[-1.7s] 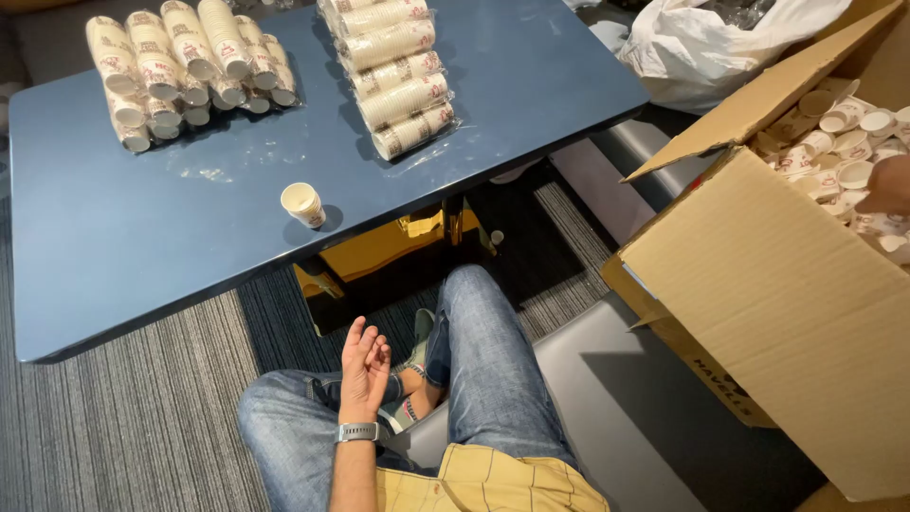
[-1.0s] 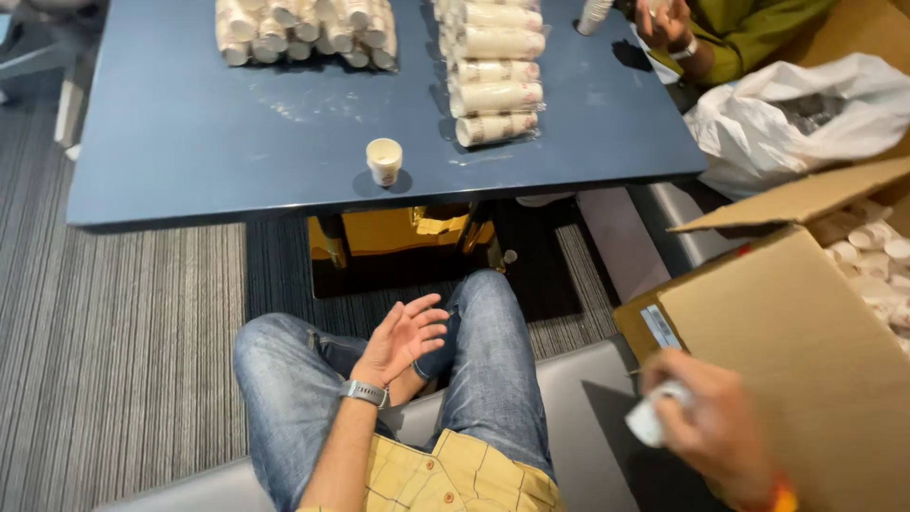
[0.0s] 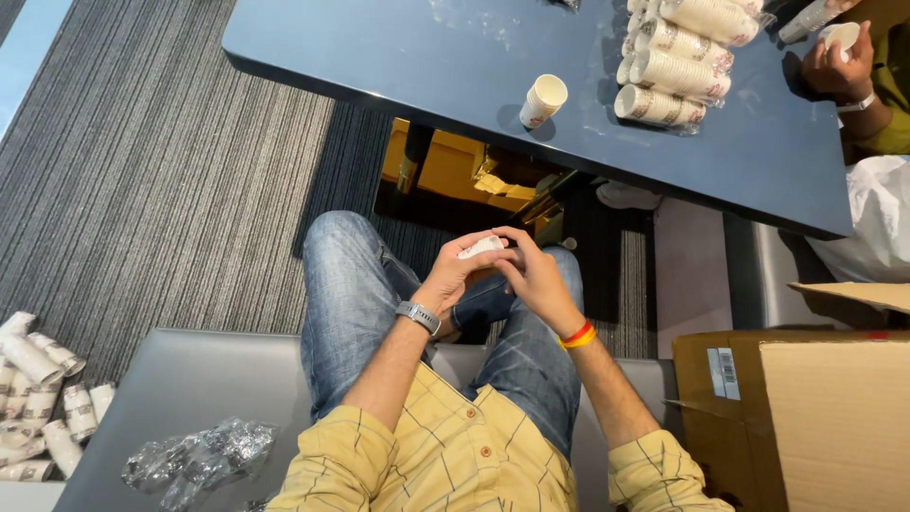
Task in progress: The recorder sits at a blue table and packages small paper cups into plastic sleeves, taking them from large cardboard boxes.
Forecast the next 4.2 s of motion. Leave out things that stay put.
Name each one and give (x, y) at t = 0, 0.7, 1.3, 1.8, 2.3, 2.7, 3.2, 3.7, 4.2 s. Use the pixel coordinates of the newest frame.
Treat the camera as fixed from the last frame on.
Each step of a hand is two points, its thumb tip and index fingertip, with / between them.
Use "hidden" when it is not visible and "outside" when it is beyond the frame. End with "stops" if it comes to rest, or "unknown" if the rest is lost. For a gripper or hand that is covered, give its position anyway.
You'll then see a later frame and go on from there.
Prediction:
small bunch of paper cups: (482, 249) (475, 251) (477, 249) (464, 237) (469, 243) (470, 245) (472, 239) (472, 248) (475, 248)
white paper cup: hidden (649, 147) (510, 78) hidden hidden hidden hidden hidden hidden
white paper cup: hidden hidden hidden hidden (529, 111) (494, 78) hidden hidden hidden
left hand: (494, 252)/(501, 236) (485, 248)/(486, 230) (487, 250)/(490, 230) (472, 236)/(482, 219) (474, 239)/(481, 221) stops
right hand: (497, 262)/(497, 233) (633, 167)/(663, 160) (494, 102)/(500, 39) (478, 238)/(485, 179) (529, 131)/(544, 85) (496, 88)/(481, 47) (481, 247)/(475, 203) (538, 87)/(543, 68) (538, 76)/(529, 63)

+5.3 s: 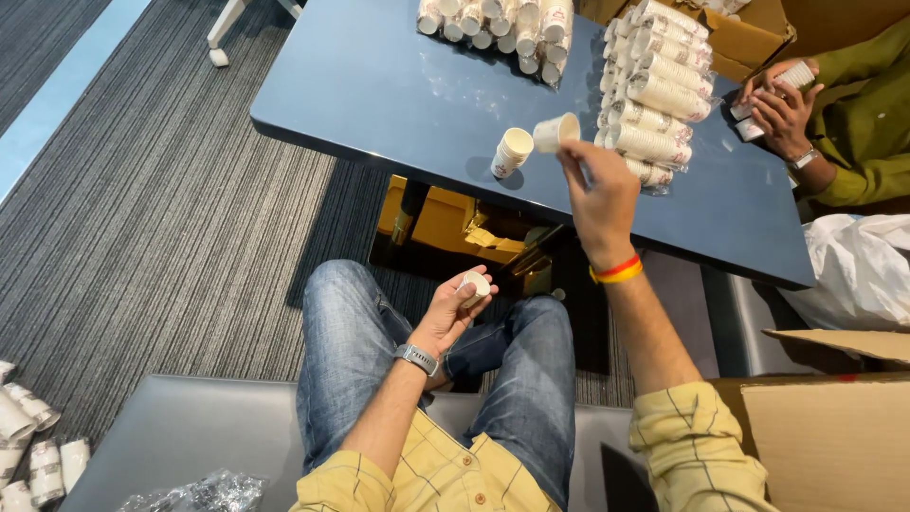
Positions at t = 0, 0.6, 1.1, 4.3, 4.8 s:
left hand: (474, 282)/(484, 268) (467, 278)/(481, 267) (471, 280)/(480, 267) (450, 282)/(456, 279) (461, 280)/(465, 279)
right hand: (560, 156)/(565, 144) (489, 259)/(492, 234) (532, 205)/(536, 195) unknown

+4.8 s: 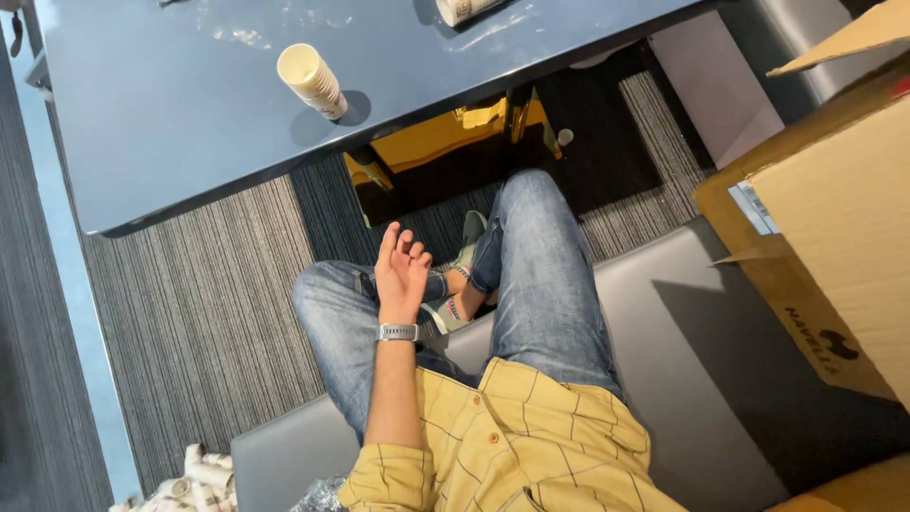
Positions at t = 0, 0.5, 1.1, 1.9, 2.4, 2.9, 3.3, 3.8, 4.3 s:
small bunch of paper cups: hidden hidden hidden (494, 284) (414, 238) (401, 239) (388, 241) (397, 235) (387, 228)
left hand: (390, 232)/(397, 227) (389, 239)/(395, 233) (363, 234)/(371, 233) (404, 285)/(442, 231) (388, 234)/(407, 211) (410, 240)/(407, 212) (397, 234)/(400, 215) stops

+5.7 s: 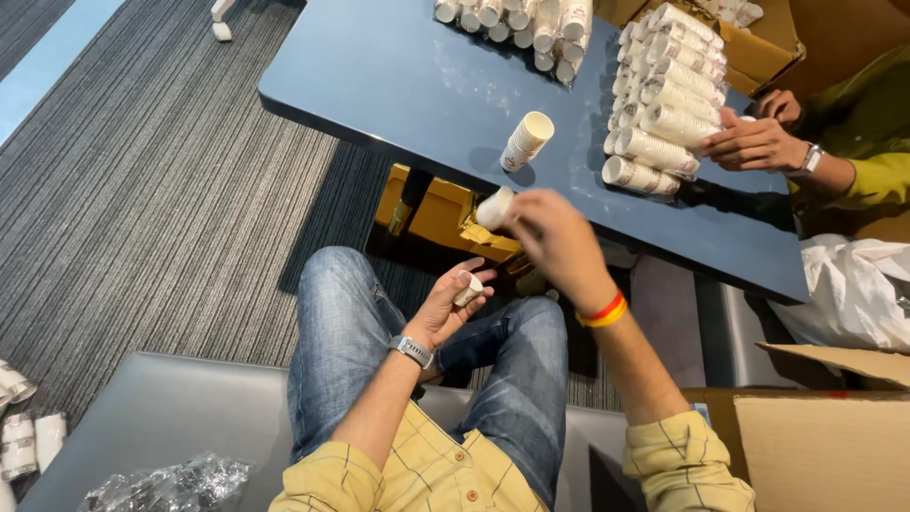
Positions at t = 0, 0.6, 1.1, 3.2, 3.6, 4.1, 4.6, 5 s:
tall stack of paper cups: (526, 141) (526, 141) (526, 141) (544, 172) (538, 141) stops
small bunch of paper cups: (468, 290) (475, 276) (547, 125) hidden hidden hidden hidden hidden
left hand: (467, 270)/(483, 260) (464, 268)/(479, 250) (450, 261)/(480, 256) (587, 142)/(572, 145) (584, 257)/(582, 247) (518, 313)/(521, 326) (529, 313)/(530, 325) (532, 308)/(558, 308)
right hand: (513, 225)/(515, 212) (507, 200)/(516, 168) (551, 148)/(557, 137) unknown

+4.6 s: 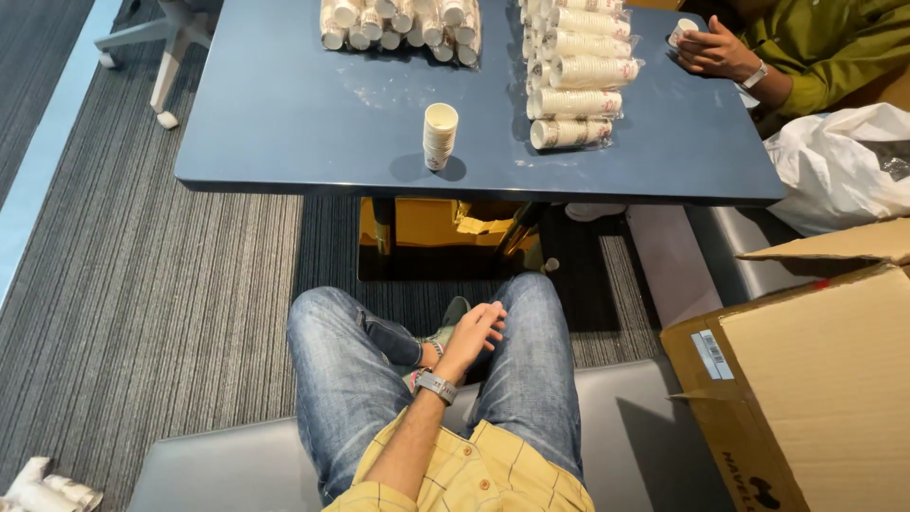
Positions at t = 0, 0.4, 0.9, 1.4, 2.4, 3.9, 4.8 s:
small bunch of paper cups: hidden (523, 333) (445, 298) (443, 300) (426, 295) stops
left hand: (496, 307)/(504, 318) (474, 310)/(509, 299) (445, 298)/(447, 279) (441, 296)/(446, 275) (433, 297)/(436, 277) stops
right hand: (870, 368)/(864, 352) (545, 342)/(541, 317) (467, 318)/(463, 302) (482, 239)/(485, 230) (436, 310)/(431, 296) (429, 304)/(434, 297) (424, 197)/(423, 179)

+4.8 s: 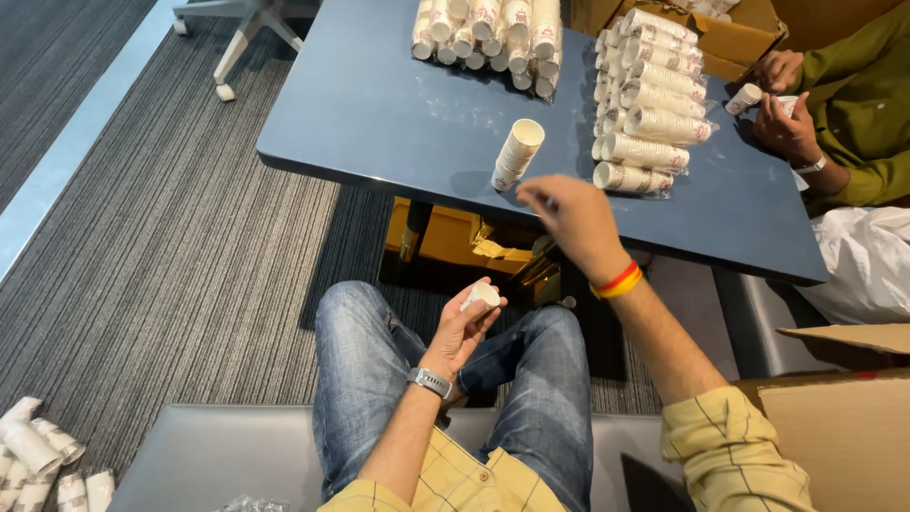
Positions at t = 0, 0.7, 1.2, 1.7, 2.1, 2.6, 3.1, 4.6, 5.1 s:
tall stack of paper cups: (516, 154) (516, 154) (516, 154) (516, 154) (516, 154) (552, 146) (552, 150) (550, 171) (555, 214)
white paper cup: hidden hidden hidden (530, 177) (534, 130) hidden hidden hidden hidden
clear plastic sleeve: hidden hidden hidden hidden hidden hidden hidden (269, 453) (440, 356)
left hand: (484, 301)/(488, 281) (482, 300)/(489, 282) (480, 298)/(489, 282) (482, 301)/(486, 283) (486, 296)/(480, 287) (579, 123)/(565, 115) (570, 141)/(554, 112) (277, 421)/(277, 400) (478, 327)/(478, 314)
right hand: (519, 206)/(521, 189) (553, 142)/(558, 133) (499, 268)/(496, 249) (541, 198)/(544, 191) (553, 144)/(553, 123) (520, 197)/(547, 151) (522, 189)/(540, 156) (521, 203)/(537, 186) (522, 240)/(539, 222)

